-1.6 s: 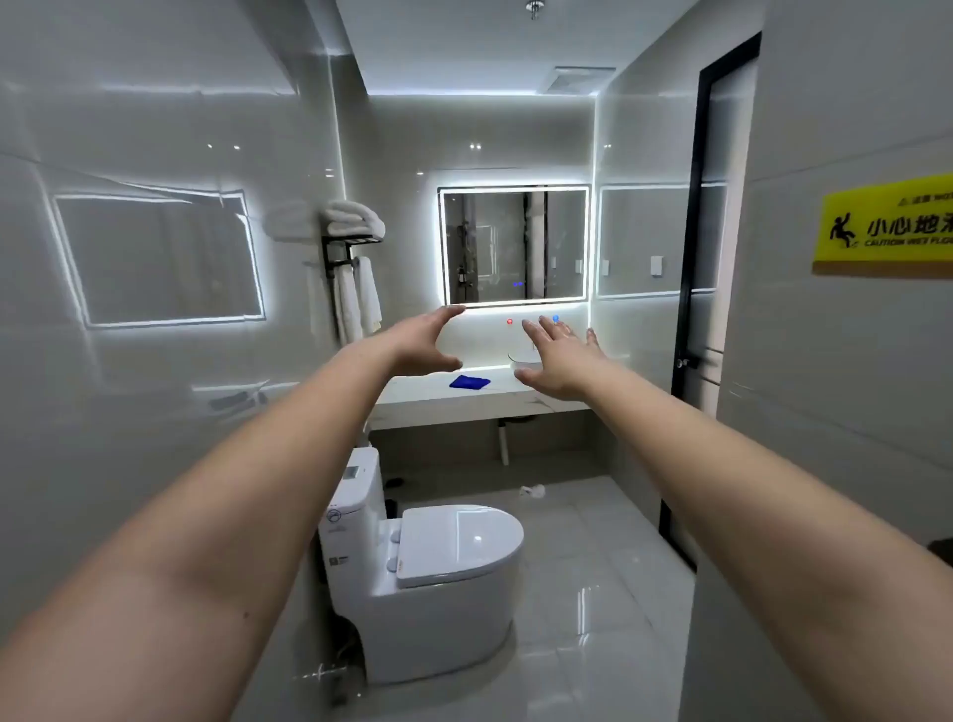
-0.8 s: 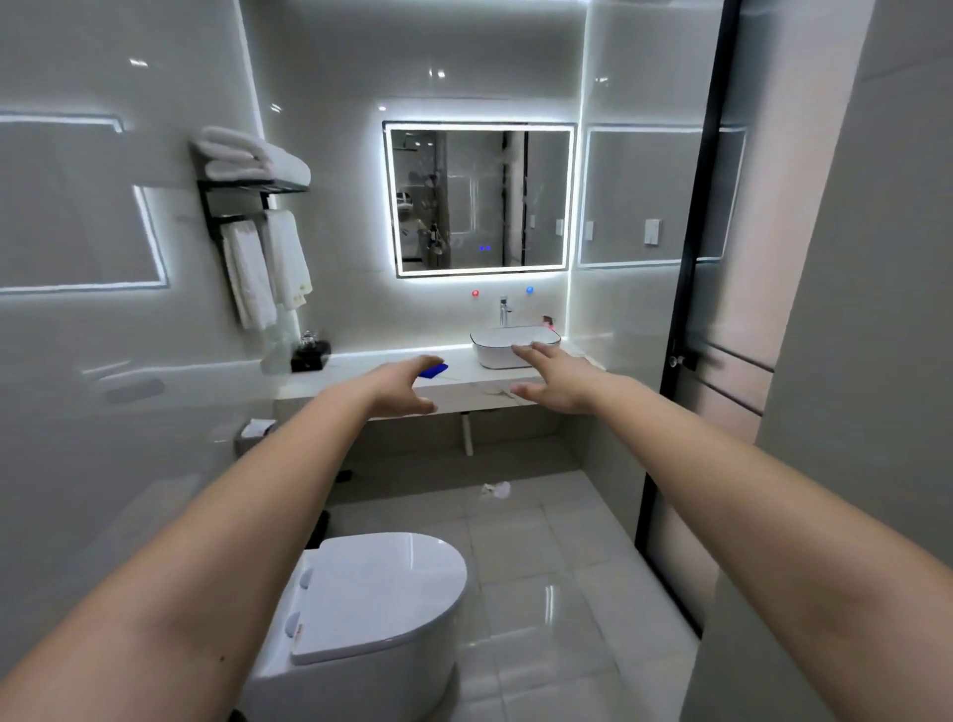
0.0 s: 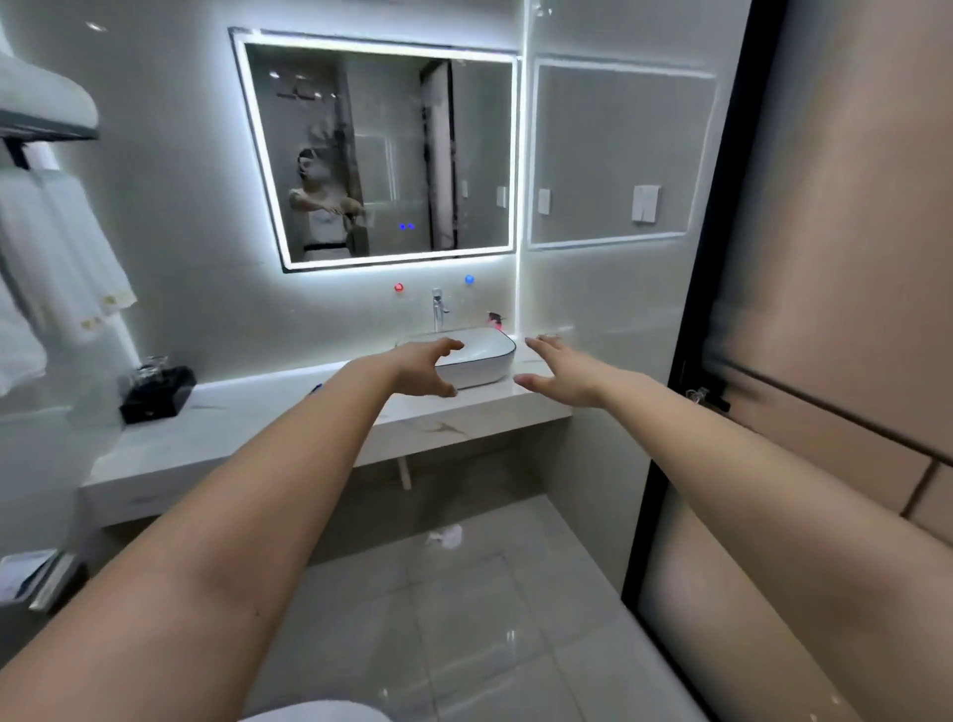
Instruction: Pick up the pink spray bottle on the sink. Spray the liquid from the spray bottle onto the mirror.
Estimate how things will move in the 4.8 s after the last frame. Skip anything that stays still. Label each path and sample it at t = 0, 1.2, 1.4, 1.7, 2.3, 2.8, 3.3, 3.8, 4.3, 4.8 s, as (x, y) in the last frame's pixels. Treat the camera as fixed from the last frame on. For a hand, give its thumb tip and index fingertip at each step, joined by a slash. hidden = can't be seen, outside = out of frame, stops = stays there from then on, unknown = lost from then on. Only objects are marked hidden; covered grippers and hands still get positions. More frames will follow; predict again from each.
pink spray bottle: (496, 325) (496, 325) (496, 325) (496, 325) (496, 325) (496, 327) (490, 288) (487, 262) (490, 260) (494, 269)
left hand: (454, 390)/(459, 342) (477, 290)/(476, 275) (475, 284)/(474, 272) (479, 293)/(478, 283) (485, 312)/(481, 306) (485, 324)/(481, 321) (482, 286)/(478, 281) (479, 237)/(471, 236) (480, 239)/(479, 242) (484, 248)/(481, 250)
right hand: (517, 375)/(528, 334) (508, 289)/(504, 273) (503, 286)/(501, 273) (506, 291)/(505, 281) (497, 307)/(496, 301) (497, 319)/(492, 318) (489, 277)/(486, 275) (483, 245)/(478, 243) (486, 246)/(485, 244) (489, 253)/(487, 252)

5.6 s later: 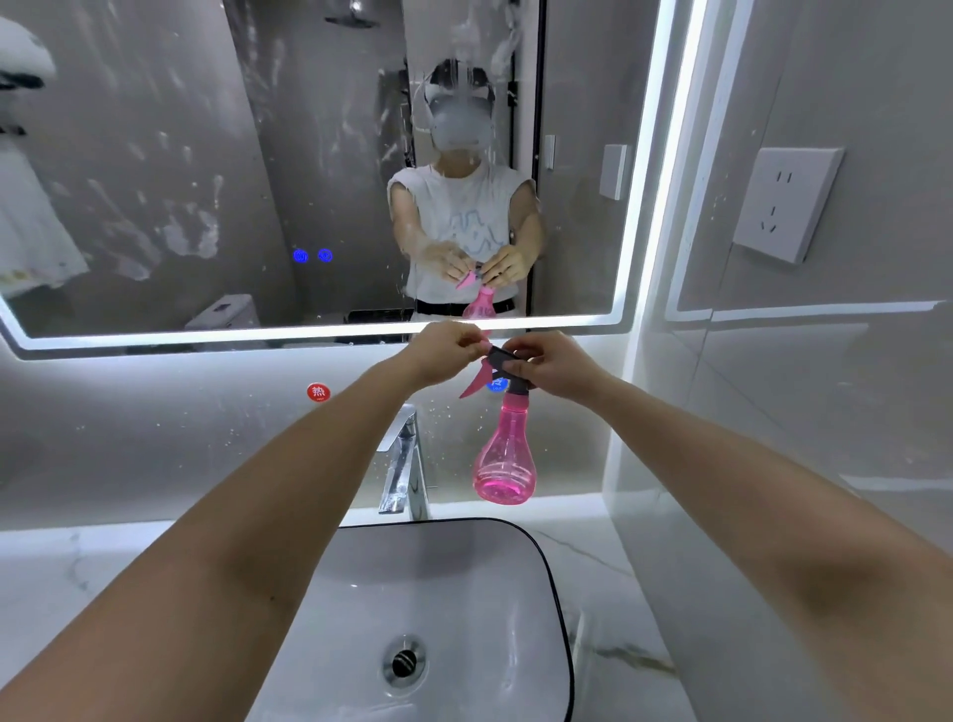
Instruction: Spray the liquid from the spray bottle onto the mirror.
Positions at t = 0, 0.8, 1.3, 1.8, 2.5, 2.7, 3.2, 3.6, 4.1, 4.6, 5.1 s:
pink spray bottle: (509, 433) (417, 486) (218, 539) outside outside outside outside outside outside outside outside
left hand: (489, 341)/(485, 354) (374, 396)/(373, 384) (130, 432)/(147, 426) outside outside outside outside outside outside outside outside
right hand: (504, 364)/(501, 356) (401, 410)/(396, 395) (175, 448)/(176, 429) outside outside outside outside outside outside outside outside

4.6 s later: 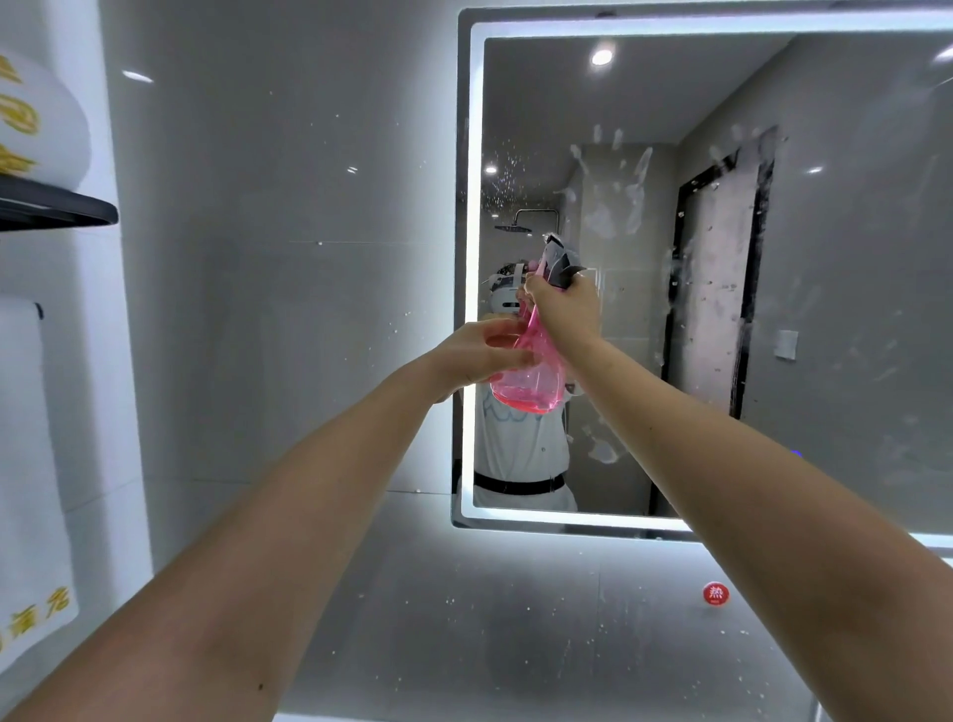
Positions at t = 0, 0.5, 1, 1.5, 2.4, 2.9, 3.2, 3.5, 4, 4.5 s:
pink spray bottle: (536, 341) (548, 334) (580, 344) (646, 355) (863, 383) outside outside outside outside outside
left hand: (538, 359)/(536, 327) (551, 359)/(549, 323) (588, 366)/(582, 327) (650, 380)/(644, 338) (883, 414)/(842, 361) outside outside outside outside outside
right hand: (524, 278)/(524, 287) (544, 276)/(540, 288) (586, 283)/(592, 288) (660, 295)/(672, 303) (865, 306)/(880, 318) outside outside outside outside outside

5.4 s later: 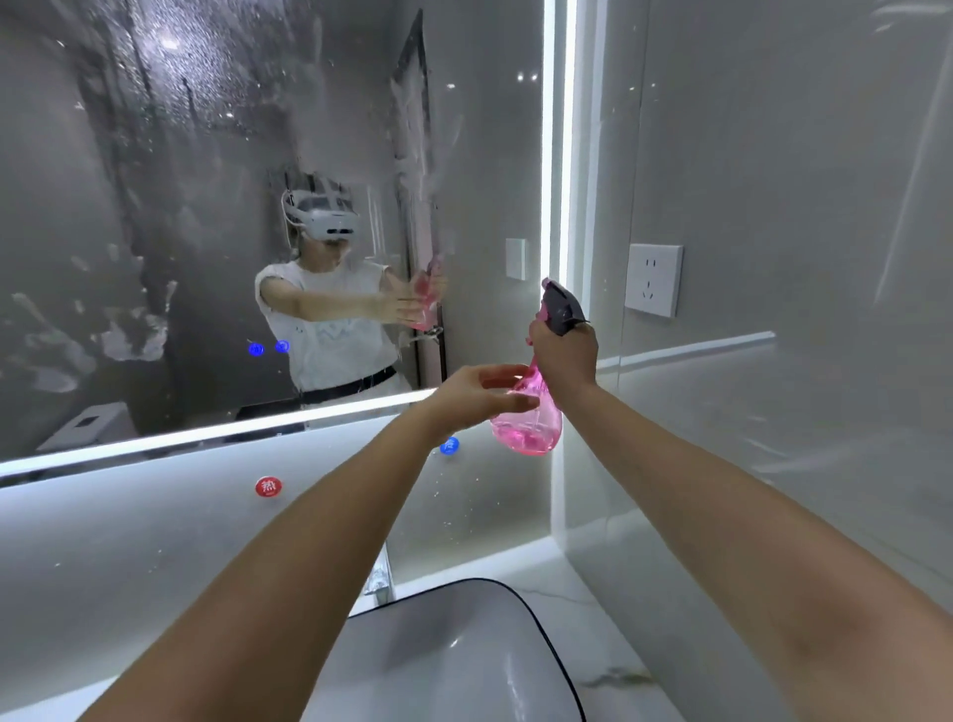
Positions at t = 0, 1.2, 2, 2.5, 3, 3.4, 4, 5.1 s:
pink spray bottle: (535, 386) (448, 449) (207, 422) outside outside outside outside outside
left hand: (537, 404)/(536, 370) (449, 471)/(444, 433) (205, 451)/(198, 405) outside outside outside outside outside
right hand: (539, 321)/(531, 327) (441, 386)/(444, 393) (195, 353)/(198, 347) outside outside outside outside outside

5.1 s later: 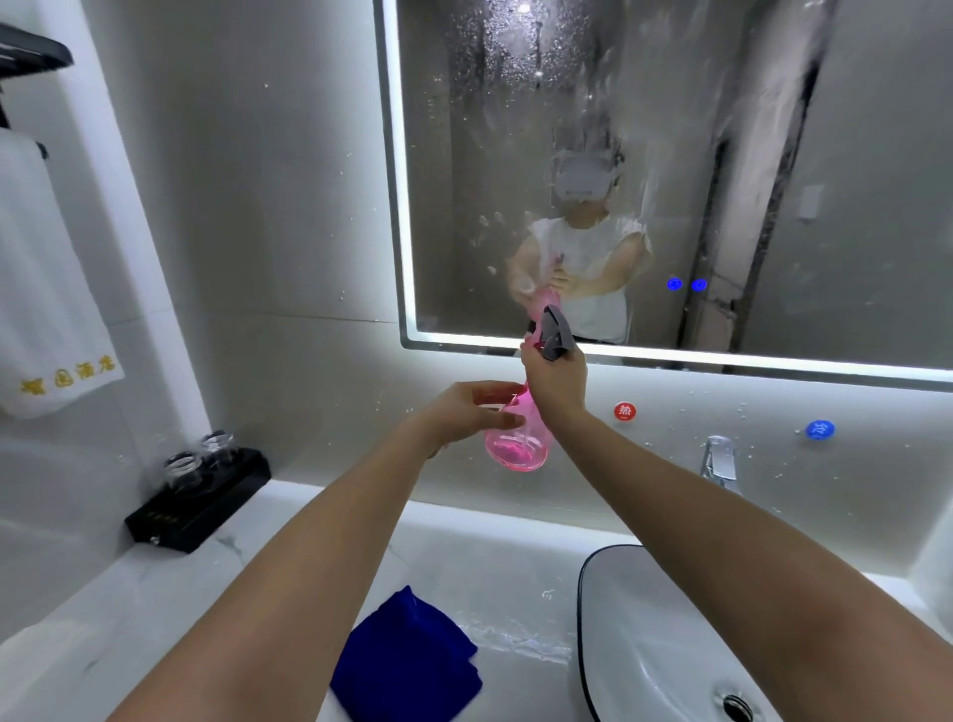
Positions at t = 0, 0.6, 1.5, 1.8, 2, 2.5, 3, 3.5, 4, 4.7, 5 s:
pink spray bottle: (526, 405) (593, 399) (613, 391) (629, 396) (636, 410) (614, 402) (548, 394) (506, 409) (468, 437) (524, 460) (609, 469)
left hand: (523, 425)/(523, 388) (587, 420)/(591, 382) (606, 413)/(613, 374) (622, 416)/(628, 378) (630, 432)/(634, 393) (606, 423)/(610, 386) (539, 413)/(543, 378) (502, 428)/(505, 394) (460, 458)/(468, 424) (515, 478)/(522, 443) (600, 488)/(605, 451)
right hand: (528, 344)/(532, 338) (600, 335)/(604, 339) (628, 327)/(623, 345) (648, 325)/(639, 348) (656, 338)/(641, 363) (631, 333)/(620, 354) (560, 326)/(556, 344) (516, 345)/(502, 362) (475, 375)/(465, 391) (534, 391)/(521, 407) (625, 395)/(608, 412)

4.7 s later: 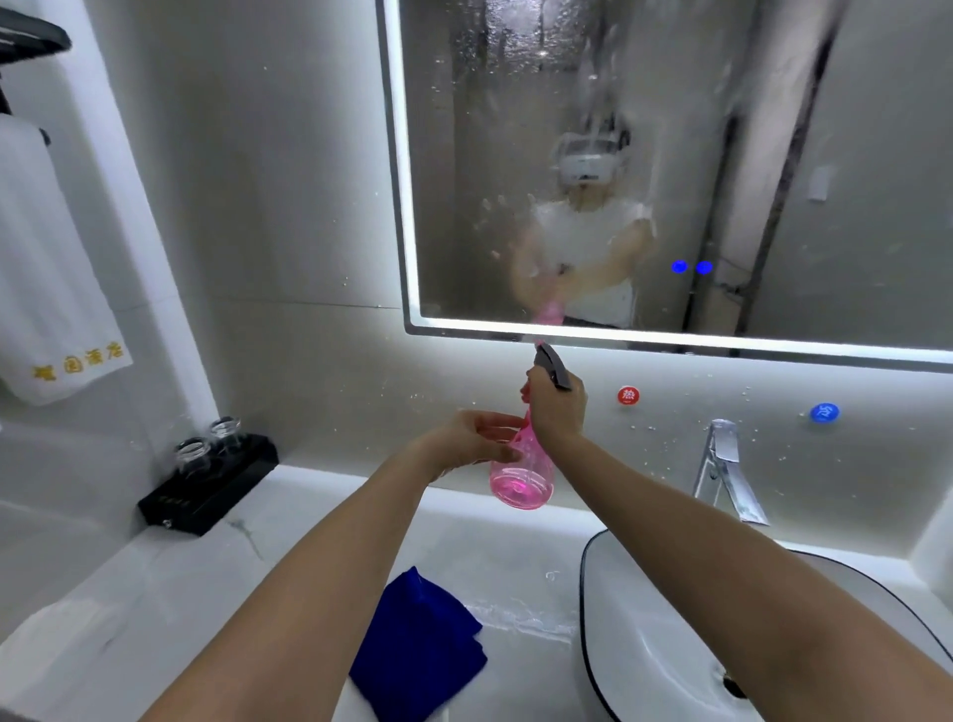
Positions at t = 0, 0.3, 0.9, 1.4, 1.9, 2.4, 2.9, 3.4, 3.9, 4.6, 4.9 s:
pink spray bottle: (527, 442) (612, 451) (784, 464) (865, 436) (923, 464) outside outside outside outside outside (934, 472)
left hand: (518, 460)/(525, 425) (602, 469)/(608, 433) (766, 483)/(771, 445) (854, 456)/(851, 416) (910, 488)/(898, 444) outside outside outside outside outside (921, 496)/(902, 455)
right hand: (537, 374)/(524, 390) (628, 378)/(611, 394) (803, 393)/(783, 397) (896, 353)/(867, 362) (930, 388)/(902, 399) outside outside outside outside outside (924, 393)/(908, 413)

